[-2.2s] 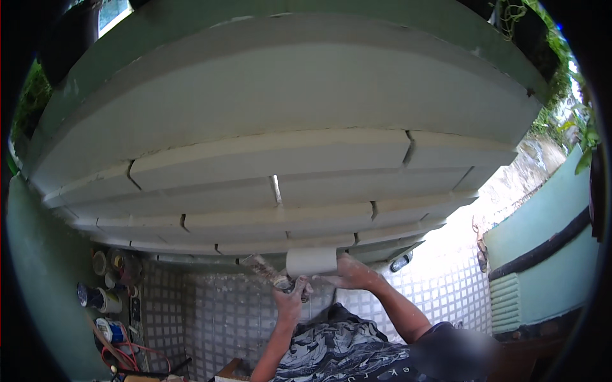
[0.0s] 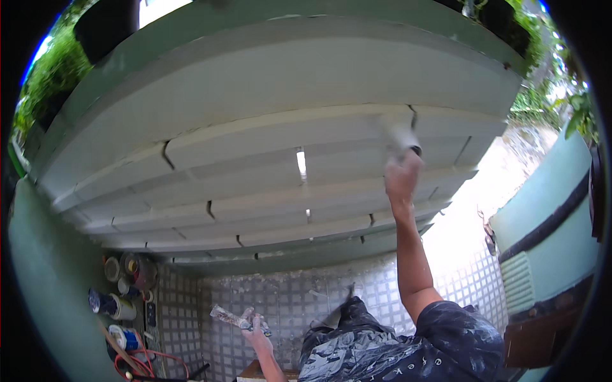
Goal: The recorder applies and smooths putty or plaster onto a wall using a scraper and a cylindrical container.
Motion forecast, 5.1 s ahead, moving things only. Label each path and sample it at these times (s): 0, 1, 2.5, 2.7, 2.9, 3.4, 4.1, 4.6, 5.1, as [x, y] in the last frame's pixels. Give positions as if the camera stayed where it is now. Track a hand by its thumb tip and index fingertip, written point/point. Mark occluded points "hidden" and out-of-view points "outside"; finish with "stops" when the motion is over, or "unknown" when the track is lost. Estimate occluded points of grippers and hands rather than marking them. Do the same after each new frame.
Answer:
rolled white sandpaper tube: [400, 132] [439, 111] [410, 189] [411, 207] [416, 217] [425, 219] [464, 168] [512, 98] [498, 88]
plaster-stained metal putty knife: [235, 320] [270, 272] [364, 171] [371, 179] [382, 184] [398, 192] [426, 173] [401, 181] [383, 184]
left hand: [258, 317]/[250, 310] [295, 275]/[289, 268] [387, 187]/[383, 183] [390, 196]/[386, 199] [397, 206]/[391, 213] [415, 206]/[406, 217] [433, 175]/[433, 171] [403, 182]/[400, 178] [388, 184]/[383, 183]
right hand: [395, 152]/[401, 145] [440, 137]/[439, 133] [428, 193]/[409, 190] [421, 225]/[409, 212] [415, 239]/[413, 226] [434, 226]/[421, 224] [462, 183]/[462, 173] [499, 97]/[497, 95] [495, 93]/[498, 87]

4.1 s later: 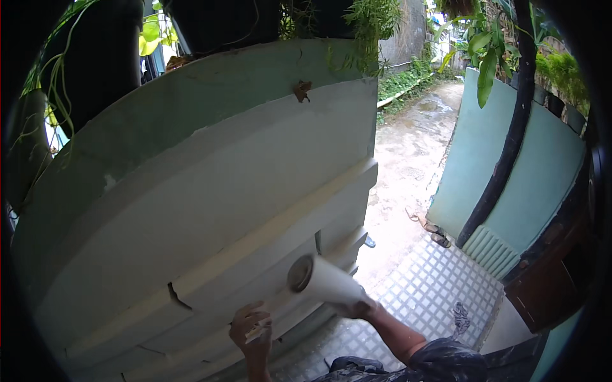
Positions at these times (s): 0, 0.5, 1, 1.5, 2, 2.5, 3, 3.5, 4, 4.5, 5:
rolled white sandpaper tube: [325, 281] [380, 114] [343, 121] [381, 120] [335, 216] [363, 202] [346, 223] [328, 239] [276, 244] [217, 292] [227, 267]
plaster-stained metal putty knife: [258, 328] [253, 322] [240, 327] [222, 333] [215, 338] [216, 335] [215, 336] [224, 351] [224, 372] [219, 375] [222, 376]
left hand: [273, 320]/[269, 320] [255, 324]/[251, 320] [246, 324]/[241, 323] [230, 334]/[220, 333] [227, 334]/[225, 334] [229, 333]/[228, 334] [228, 334]/[228, 335] [235, 347]/[235, 348] [235, 369]/[236, 368] [229, 374]/[232, 376] [232, 375]/[235, 377]
right hand: [328, 303]/[324, 290] [355, 129]/[354, 125] [340, 133]/[342, 119] [352, 145]/[352, 137] [335, 220]/[339, 205] [344, 220]/[348, 213] [374, 224]/[353, 210] [353, 244]/[339, 229] [256, 265]/[259, 256] [224, 298]/[222, 286] [222, 285]/[223, 279]

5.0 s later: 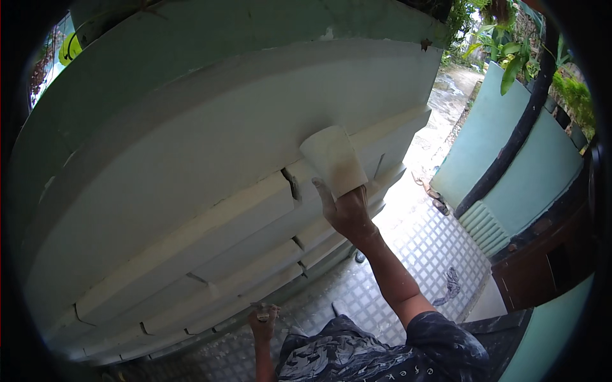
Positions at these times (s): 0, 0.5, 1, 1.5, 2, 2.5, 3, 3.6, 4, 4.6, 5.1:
rolled white sandpaper tube: [335, 160] [323, 186] [315, 194] [313, 189] [358, 140] [409, 126] [438, 129] [439, 127] [433, 148] [428, 140] [432, 121]
plaster-stained metal putty knife: [262, 311] [273, 310] [270, 306] [277, 297] [296, 283] [310, 280] [322, 280] [322, 276] [324, 274] [322, 273] [326, 267]
left hand: [273, 308]/[275, 311] [283, 305]/[285, 306] [281, 303]/[283, 305] [291, 296]/[292, 298] [309, 284]/[310, 286] [324, 277]/[324, 278] [331, 274]/[331, 275] [331, 272]/[331, 273] [333, 272]/[333, 274] [329, 273]/[331, 274] [335, 269]/[335, 270]
right hand: [324, 180]/[327, 173] [321, 215]/[317, 208] [313, 226]/[310, 218] [322, 225]/[317, 214] [357, 174]/[355, 166] [402, 150]/[403, 142] [427, 137]/[428, 133] [435, 132]/[429, 131] [441, 151]/[433, 144] [430, 143]/[420, 149] [420, 130]/[413, 142]

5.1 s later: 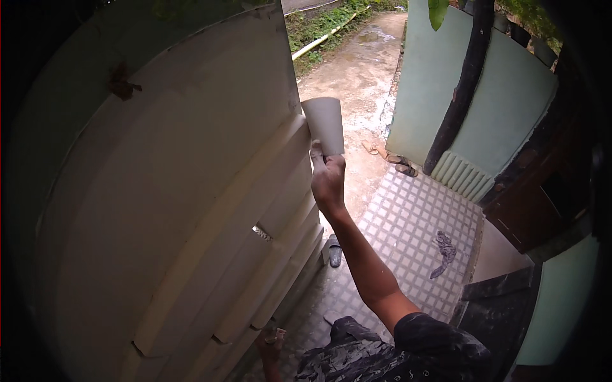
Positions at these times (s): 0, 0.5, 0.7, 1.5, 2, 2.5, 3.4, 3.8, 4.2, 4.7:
rolled white sandpaper tube: [324, 125] [322, 117] [319, 154] [295, 307] [244, 309] [299, 316] [326, 263] [354, 197] [331, 192] [331, 184]
plaster-stained metal putty knife: [270, 333] [270, 338] [269, 344] [250, 374] [249, 377] [249, 380] [239, 372] [252, 374] [256, 375] [248, 373]
left hand: [279, 333]/[280, 332] [282, 337]/[281, 335] [280, 343]/[279, 341] [258, 372]/[257, 371] [257, 374]/[255, 372] [256, 378]/[256, 377] [252, 365]/[256, 366] [259, 367]/[262, 367] [261, 369]/[264, 370] [256, 367]/[258, 367]
right hand: [307, 151]/[305, 170] [321, 132]/[322, 151] [311, 175]/[310, 186] [301, 317]/[301, 315] [259, 326]/[256, 326] [303, 331]/[305, 329] [323, 273]/[330, 273] [353, 200]/[356, 199] [327, 199]/[322, 207] [330, 190]/[328, 199]

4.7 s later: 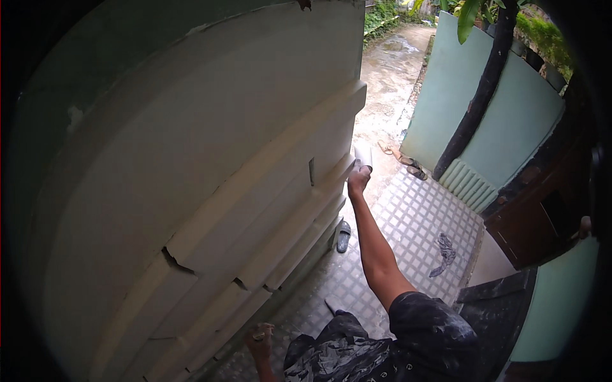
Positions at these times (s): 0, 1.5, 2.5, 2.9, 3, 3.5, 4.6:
rolled white sandpaper tube: [362, 157] [275, 273] [256, 259] [267, 253] [261, 263] [277, 320] [243, 259]
plaster-stained metal putty knife: [256, 333] [215, 341] [231, 320] [212, 332] [208, 336] [239, 337] [212, 378]
left hand: [267, 327]/[269, 328] [233, 339]/[235, 343] [234, 319]/[234, 311] [233, 322]/[233, 325] [232, 322]/[232, 326] [270, 335]/[260, 333] [204, 362]/[200, 355]
right hand: [361, 161]/[357, 170] [280, 292]/[278, 290] [270, 280]/[259, 269] [283, 272]/[272, 250] [279, 276]/[268, 257] [284, 340]/[275, 324] [250, 287]/[234, 281]

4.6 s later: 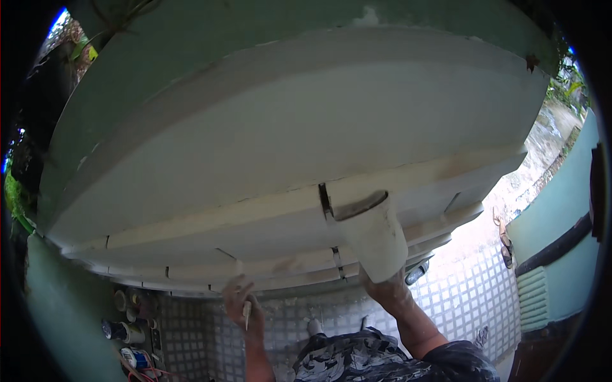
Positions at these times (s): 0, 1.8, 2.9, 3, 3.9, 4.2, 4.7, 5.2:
rolled white sandpaper tube: [373, 237] [346, 221] [338, 205] [337, 214] [430, 228] [436, 256] [444, 247] [436, 263]
plaster-stained metal putty knife: [247, 313] [267, 249] [262, 252] [260, 253] [262, 252] [263, 248] [280, 307] [411, 258]
left hand: [252, 296]/[256, 288] [268, 236]/[245, 209] [265, 235]/[236, 212] [264, 236]/[234, 214] [261, 230]/[235, 217] [260, 225]/[237, 213] [288, 269]/[275, 266] [424, 268]/[416, 262]
right hand: [359, 263]/[353, 250] [349, 273]/[347, 255] [338, 252]/[335, 227] [336, 259]/[335, 234] [418, 246]/[421, 238] [432, 269]/[434, 261] [451, 261]/[446, 249] [439, 269]/[435, 261]

